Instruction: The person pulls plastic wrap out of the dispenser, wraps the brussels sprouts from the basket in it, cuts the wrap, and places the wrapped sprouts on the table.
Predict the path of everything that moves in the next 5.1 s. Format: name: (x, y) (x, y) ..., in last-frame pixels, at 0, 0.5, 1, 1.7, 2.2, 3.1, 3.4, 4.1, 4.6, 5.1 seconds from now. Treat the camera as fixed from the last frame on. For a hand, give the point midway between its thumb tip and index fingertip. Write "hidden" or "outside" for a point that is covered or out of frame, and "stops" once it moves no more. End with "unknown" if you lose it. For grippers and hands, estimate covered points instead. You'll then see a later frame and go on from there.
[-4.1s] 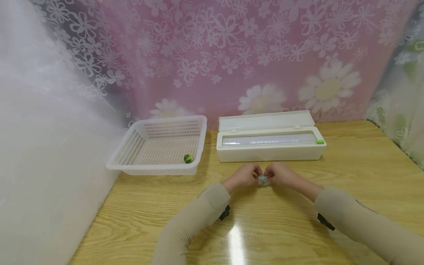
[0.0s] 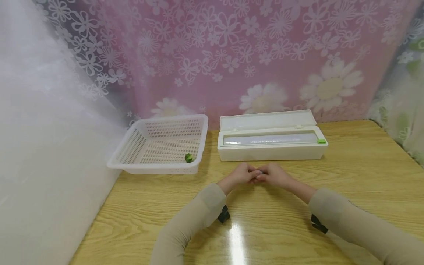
plastic-wrapped brussels sprout: (260, 174) (258, 175) (257, 170) (267, 167) (286, 165) (327, 159) (335, 158) (337, 161) (337, 162) hidden
left hand: (264, 175) (262, 176) (260, 166) (257, 168) (251, 168) (235, 170) (231, 170) (233, 171) (234, 167) (239, 149)
right hand: (259, 174) (259, 176) (261, 170) (269, 168) (289, 166) (329, 159) (337, 158) (340, 161) (335, 155) (313, 145)

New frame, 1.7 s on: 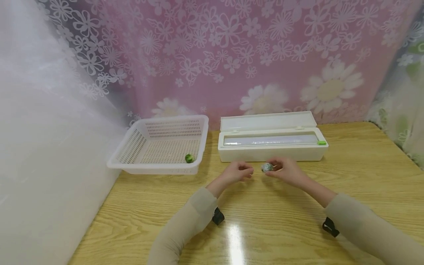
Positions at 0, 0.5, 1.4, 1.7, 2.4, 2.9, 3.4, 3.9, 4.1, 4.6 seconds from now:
plastic-wrapped brussels sprout: (267, 168) (286, 166) (327, 160) (336, 159) (337, 163) stops
left hand: (258, 169) (251, 169) (235, 170) (232, 171) (233, 171) (234, 168) (240, 149) (238, 143) stops
right hand: (269, 168) (289, 167) (330, 161) (337, 159) (340, 163) (336, 157) (313, 146) (304, 144) stops

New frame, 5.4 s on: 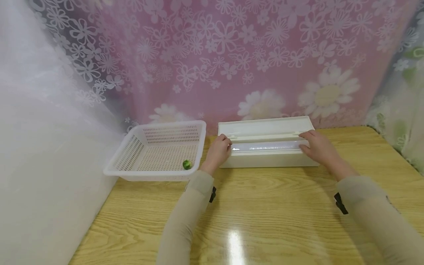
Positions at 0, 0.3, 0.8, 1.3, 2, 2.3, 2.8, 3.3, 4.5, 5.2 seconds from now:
clear plastic wrap sheet: (266, 146) (266, 146) (266, 145) (266, 143) (268, 139) (268, 137) (270, 135) (270, 135) (270, 165) (274, 177)
left hand: (235, 145) (234, 144) (236, 145) (234, 140) (232, 130) (231, 128) (231, 125) (233, 123) (230, 170) (235, 199)
right hand: (303, 142) (302, 140) (304, 144) (307, 138) (314, 128) (316, 124) (321, 123) (320, 121) (320, 186) (332, 207)

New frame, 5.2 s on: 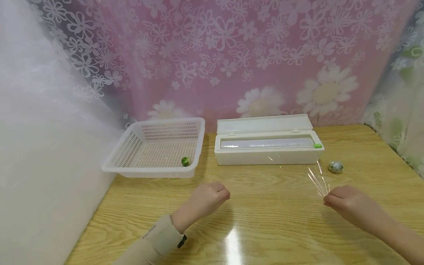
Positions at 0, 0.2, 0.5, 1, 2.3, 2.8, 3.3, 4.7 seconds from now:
left hand: (234, 196) (233, 200) (230, 201) (231, 201) (234, 200) (233, 203) (232, 200) (192, 149)
right hand: (329, 203) (327, 202) (323, 206) (320, 206) (314, 202) stops

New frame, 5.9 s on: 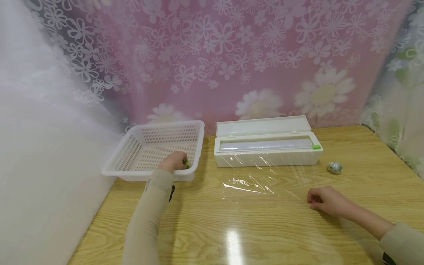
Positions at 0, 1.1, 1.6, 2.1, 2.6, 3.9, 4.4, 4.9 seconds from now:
green brussels sprout: (187, 163) (190, 145) (232, 156) (264, 170) (272, 180) (269, 185) stops
left hand: (192, 165) (196, 144) (235, 156) (268, 172) (274, 182) (263, 188) (238, 200) (241, 193)
right hand: (312, 205) (312, 204) (312, 205) (312, 205) (311, 205) (313, 208) (317, 206) (317, 197)

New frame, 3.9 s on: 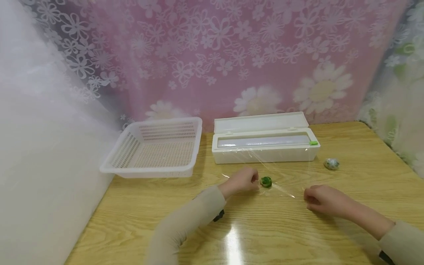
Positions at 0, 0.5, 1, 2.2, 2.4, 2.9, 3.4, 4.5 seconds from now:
green brussels sprout: (266, 182) (266, 182) (266, 182) (264, 176) (263, 174) (262, 172) (264, 174) (260, 170)
clear plastic wrap sheet: (268, 174) (269, 175) (268, 173) (266, 169) (265, 168) (265, 167) (267, 167) (261, 165)
left hand: (261, 185) (236, 197) (239, 190) (236, 181) (235, 172) (232, 171) (240, 169) (263, 166)
right hand: (310, 204) (314, 202) (314, 193) (307, 170) (306, 169) (303, 173) (301, 169) (265, 167)

